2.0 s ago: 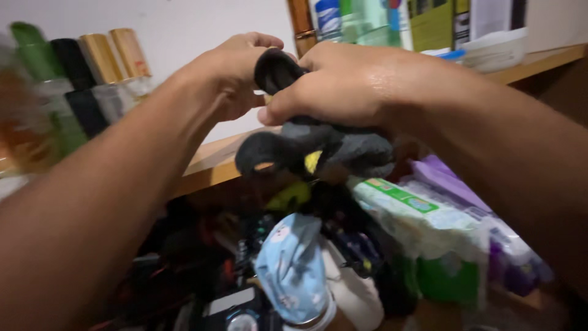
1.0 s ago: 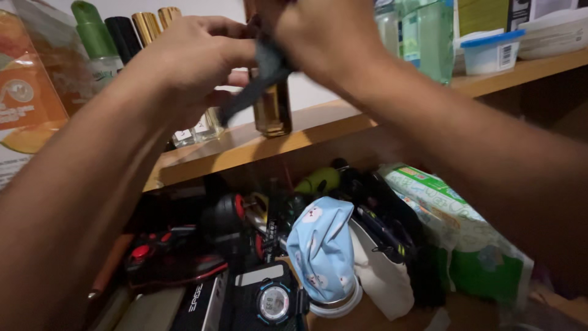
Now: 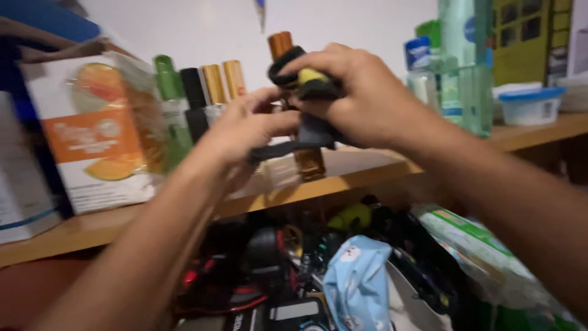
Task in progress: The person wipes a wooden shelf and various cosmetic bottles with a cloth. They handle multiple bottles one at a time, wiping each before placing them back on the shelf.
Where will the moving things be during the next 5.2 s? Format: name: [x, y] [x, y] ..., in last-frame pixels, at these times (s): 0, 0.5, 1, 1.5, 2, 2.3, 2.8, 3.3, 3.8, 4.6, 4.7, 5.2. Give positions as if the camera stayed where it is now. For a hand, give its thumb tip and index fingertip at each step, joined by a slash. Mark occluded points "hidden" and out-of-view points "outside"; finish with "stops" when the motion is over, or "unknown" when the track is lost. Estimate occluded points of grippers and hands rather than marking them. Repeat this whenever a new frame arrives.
dark gray cloth with yellow patch: [311, 106] [327, 109] [311, 85] [309, 133] [309, 133] [317, 129] [323, 113] [330, 148] [301, 156] [339, 138] [335, 134] [306, 159]
amber perfume bottle with copper cap: [299, 115] [292, 107] [284, 105] [271, 109] [251, 55] [265, 62] [281, 104] [267, 100] [258, 108] [255, 116] stops
left hand: [303, 121]/[305, 98] [302, 120]/[304, 95] [301, 112]/[303, 92] [289, 116]/[296, 103] [231, 62]/[244, 51] [250, 61]/[239, 54] [279, 89]/[280, 84] [276, 96]/[248, 93] [256, 108]/[244, 90] [310, 122]/[298, 130] [310, 127]/[304, 127] [231, 126]/[238, 111]
right hand: [292, 103]/[280, 74] [288, 100]/[295, 102] [265, 63]/[269, 32] [276, 102]/[281, 70] [286, 95]/[288, 113] [288, 77]/[289, 104] [283, 75]/[281, 76] [288, 138]/[295, 123] [270, 142]/[278, 139] [309, 110]/[308, 114] [308, 106]/[315, 98] [297, 152]/[294, 160]

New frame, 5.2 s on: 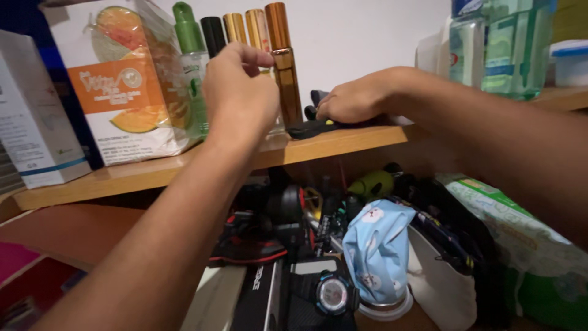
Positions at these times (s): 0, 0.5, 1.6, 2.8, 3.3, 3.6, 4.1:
dark gray cloth with yellow patch: [331, 122] [340, 123] [365, 151] [322, 130] [326, 130] [328, 132] [350, 148]
left hand: [255, 84]/[262, 68] [305, 136]/[309, 145] [289, 103]/[200, 28] [281, 120]/[219, 36] [272, 106]/[205, 48] [264, 112]/[205, 56] [327, 47]/[288, 15]
right hand: [322, 114]/[318, 124] [349, 125]/[354, 134] [343, 129]/[344, 136] [294, 122]/[305, 112] [297, 121]/[308, 111] [301, 124]/[313, 119] [318, 123]/[323, 120]

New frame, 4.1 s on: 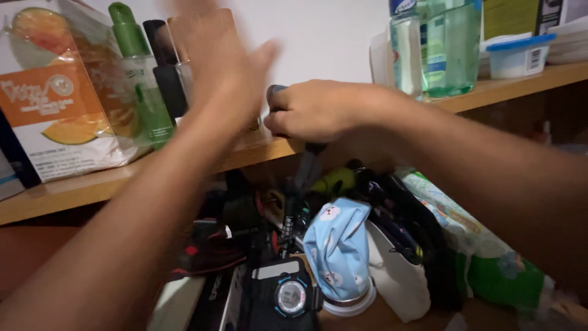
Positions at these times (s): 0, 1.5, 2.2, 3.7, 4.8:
dark gray cloth with yellow patch: [305, 147] [327, 113] [316, 69] [288, 95] [269, 105]
small clear bottle with blue cap and blue label: [407, 51] [273, 45] [296, 41] [153, 81] [131, 107]
left hand: [274, 44]/[230, 11] [287, 5]/[276, 18] [312, 32]/[300, 25] [148, 32]/[130, 28] [115, 119]/[84, 79]
right hand: [269, 123]/[277, 119] [324, 88]/[310, 86] [312, 23]/[303, 27] [273, 90]/[275, 74] [258, 110]/[257, 92]

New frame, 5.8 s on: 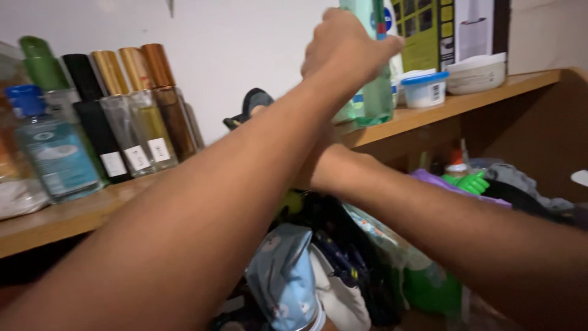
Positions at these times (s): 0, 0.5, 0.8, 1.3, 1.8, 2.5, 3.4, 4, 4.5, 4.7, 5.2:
dark gray cloth with yellow patch: [253, 106] [242, 114] [253, 90] [232, 66] [212, 10] [270, 14] [230, 11] [207, 41] [138, 106] [188, 131] [155, 162]
large green ethyl alcohol bottle: [369, 60] [241, 10] [177, 64] [199, 64] [217, 62] [230, 54] [196, 57] [151, 93] [151, 246] [172, 288] outside
left hand: [398, 41]/[337, 25] [278, 8]/[259, 21] [192, 18]/[172, 38] [186, 30]/[209, 53] [193, 28]/[210, 35] [195, 21]/[232, 64] outside/[202, 12] [109, 17]/[182, 58] [52, 151]/[154, 126] [197, 273]/[209, 197] [40, 87]/[20, 62]
right hand: [249, 158]/[256, 135] [253, 132]/[251, 120] [237, 64]/[236, 57] [219, 3]/[208, 25] outside outside [198, 85]/[181, 8] [154, 142]/[158, 19] [91, 78]/[116, 12] [119, 54]/[126, 49] [153, 119]/[140, 125]

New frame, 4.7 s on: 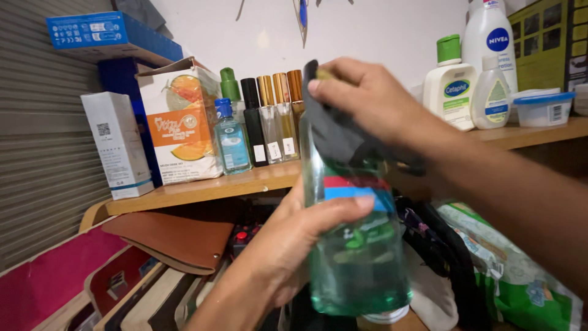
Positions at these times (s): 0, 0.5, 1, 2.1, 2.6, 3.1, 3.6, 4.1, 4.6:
dark gray cloth with yellow patch: [342, 129] [323, 144] [369, 151] [395, 148] [394, 152] [395, 149] [394, 151] [400, 155] [394, 165]
large green ethyl alcohol bottle: [351, 202] [273, 106] [281, 96] [336, 83] [338, 93] [330, 90] [329, 85] stops
left hand: [363, 198]/[353, 170] [303, 99]/[284, 87] [302, 80]/[269, 60] [352, 86]/[317, 70] [354, 131]/[311, 71] [343, 127]/[312, 75] [345, 121]/[330, 95] [424, 92]/[421, 85] [435, 95]/[447, 72]
right hand: [320, 82]/[315, 79] [330, 119]/[318, 122] [338, 164]/[347, 161] [379, 166]/[373, 163] [374, 154]/[361, 152] [367, 143]/[367, 147] [368, 149]/[361, 148] [383, 150]/[372, 139] [370, 148]/[379, 151]

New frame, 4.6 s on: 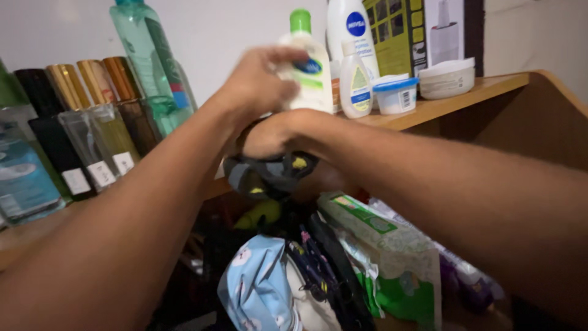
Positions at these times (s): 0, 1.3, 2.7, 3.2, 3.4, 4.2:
dark gray cloth with yellow patch: [268, 173] [315, 172] [270, 164] [273, 180] [281, 175] [319, 184]
white Cetaphil bottle with green cap: [305, 72] [248, 109] [221, 65] [210, 90] [200, 88] [202, 100]
left hand: [296, 87]/[306, 60] [231, 107]/[220, 77] [219, 70]/[169, 35] [227, 100]/[207, 57] [208, 110]/[202, 77] [340, 74]/[344, 64]
right hand: [235, 158]/[251, 157] [268, 82]/[260, 101] [252, 65]/[239, 93] [230, 106]/[223, 124] [237, 135]/[226, 133] [317, 153]/[288, 126]

